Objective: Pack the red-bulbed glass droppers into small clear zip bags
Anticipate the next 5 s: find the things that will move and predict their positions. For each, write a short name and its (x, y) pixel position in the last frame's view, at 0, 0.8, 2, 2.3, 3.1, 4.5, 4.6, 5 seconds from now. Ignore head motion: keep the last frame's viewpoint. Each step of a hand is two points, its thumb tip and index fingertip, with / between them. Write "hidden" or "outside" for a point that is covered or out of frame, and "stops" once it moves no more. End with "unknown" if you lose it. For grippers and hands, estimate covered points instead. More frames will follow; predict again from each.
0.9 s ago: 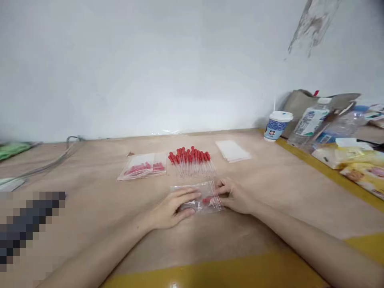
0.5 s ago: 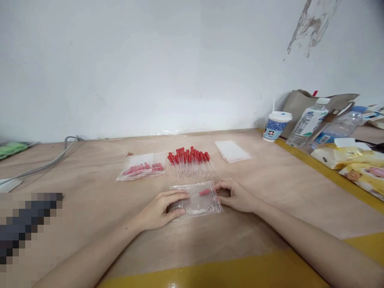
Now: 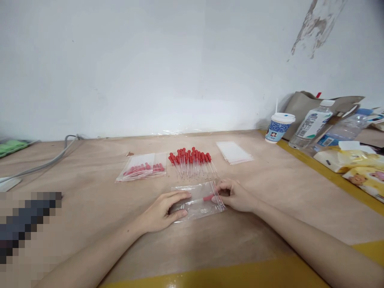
red-bulbed glass dropper: hidden (210, 163) (229, 182) (218, 185) (205, 197) (201, 201) stops
red-bulbed glass dropper: hidden hidden hidden hidden hidden (210, 163) (212, 161) (232, 170)
left hand: (187, 212)/(193, 196) (184, 213)/(182, 212) (187, 210)/(197, 198) (187, 210)/(197, 193) (189, 209)/(198, 192) (186, 207)/(194, 201) unknown
right hand: (212, 199)/(213, 199) (207, 160)/(211, 154) (231, 175)/(236, 170) (229, 180)/(230, 179) (220, 195)/(218, 193) (208, 162)/(210, 161) (209, 160)/(211, 160) (231, 166)/(231, 163)

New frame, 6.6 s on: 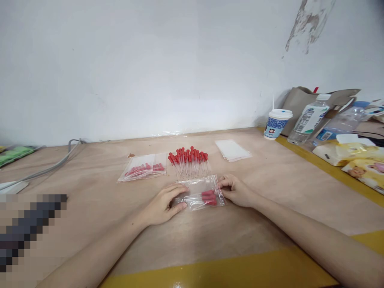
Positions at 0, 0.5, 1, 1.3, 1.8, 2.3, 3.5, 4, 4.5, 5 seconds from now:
red-bulbed glass dropper: hidden (208, 163) (217, 160) (230, 171) (215, 183) (201, 188) (198, 192) stops
red-bulbed glass dropper: hidden hidden hidden hidden hidden hidden (221, 159) (223, 174) (215, 181) (202, 186)
right hand: (216, 190)/(217, 194) (209, 163)/(212, 158) (216, 158)/(217, 149) (227, 169)/(235, 160) (223, 183)/(221, 179) (214, 183)/(215, 187) (220, 157)/(222, 147) (222, 172)/(231, 165) (222, 178)/(227, 175) (213, 183)/(214, 184)

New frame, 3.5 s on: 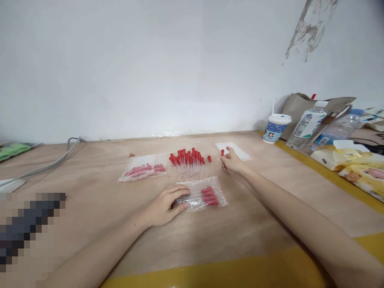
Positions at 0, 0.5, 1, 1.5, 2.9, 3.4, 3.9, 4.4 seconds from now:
clear zip bag: (202, 194) (202, 196) (203, 197) (202, 196) (204, 195) (170, 186) (152, 164) (149, 164)
red-bulbed glass dropper: (221, 161) (224, 176) (216, 183) (203, 188) hidden hidden hidden hidden
left hand: (188, 205)/(194, 194) (188, 207)/(195, 196) (187, 207)/(194, 193) (188, 207)/(194, 192) (194, 218)/(200, 191) (164, 187)/(174, 181) (152, 165)/(159, 164) (164, 176)/(165, 165)
right hand: (220, 159)/(223, 149) (223, 174)/(232, 168) (223, 180)/(228, 177) (214, 184)/(215, 186) (214, 185)/(222, 188) (226, 171)/(231, 165) (243, 163)/(242, 161) (226, 155)/(230, 159)

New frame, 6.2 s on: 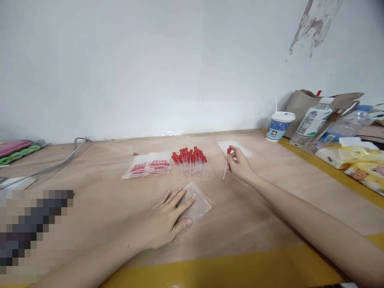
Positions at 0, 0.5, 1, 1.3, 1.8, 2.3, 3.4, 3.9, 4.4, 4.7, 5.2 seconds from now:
clear zip bag: (191, 203) (196, 195) (195, 194) (195, 195) (196, 195) (196, 194) (198, 192) (202, 192) (202, 192) (204, 192) (205, 192)
red-bulbed glass dropper: (227, 161) (224, 174) (211, 187) (211, 192) (209, 193) (207, 195) (201, 199) (205, 198) stops
red-bulbed glass dropper: hidden hidden hidden hidden hidden hidden hidden (207, 165) (222, 161) (233, 171) (232, 177)
left hand: (189, 219)/(194, 197) (194, 210)/(202, 194) (193, 209)/(199, 189) (194, 212)/(201, 189) (191, 205)/(199, 194) (190, 210)/(197, 192) (190, 208)/(195, 190) (187, 204)/(196, 194) (188, 205)/(197, 194) (188, 203)/(198, 193) (189, 205)/(198, 196)
right hand: (227, 156)/(227, 148) (224, 170)/(230, 165) (222, 191)/(226, 183) (221, 195)/(224, 187) (220, 192)/(222, 188) (217, 194)/(219, 192) (215, 190)/(219, 190) (210, 164)/(212, 158) (223, 166)/(220, 152) (229, 172)/(237, 157) (230, 173)/(238, 167)

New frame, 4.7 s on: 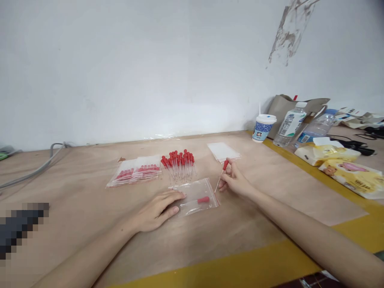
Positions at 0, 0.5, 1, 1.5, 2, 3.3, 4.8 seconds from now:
red-bulbed glass dropper: (222, 174) (221, 180) (210, 192) (200, 195) (197, 199) stops
red-bulbed glass dropper: hidden hidden hidden hidden hidden (200, 161) (219, 180)
right hand: (219, 175)/(226, 159) (219, 176)/(226, 170) (222, 188)/(220, 188) (210, 193)/(211, 194) (211, 178)/(213, 179) (198, 156)/(200, 158) (217, 175)/(224, 170)

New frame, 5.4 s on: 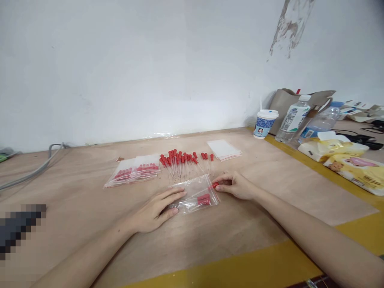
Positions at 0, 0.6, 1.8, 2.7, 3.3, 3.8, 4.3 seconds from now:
red-bulbed glass dropper: (208, 189) (195, 193) (198, 196) stops
red-bulbed glass dropper: (211, 163) (211, 163) (224, 170) (207, 189) (198, 193) (197, 192) (195, 194)
left hand: (175, 210)/(186, 194) (176, 209)/(187, 195) (177, 211)/(187, 193) (178, 212)/(189, 194) (180, 211)/(190, 195) (180, 210)/(192, 197) (179, 211)/(191, 200)
right hand: (216, 188)/(213, 186) (209, 183)/(207, 185) (224, 168)/(231, 159) (214, 188)/(209, 187) (209, 186)/(209, 189) (206, 189)/(209, 187) (207, 190)/(214, 189)

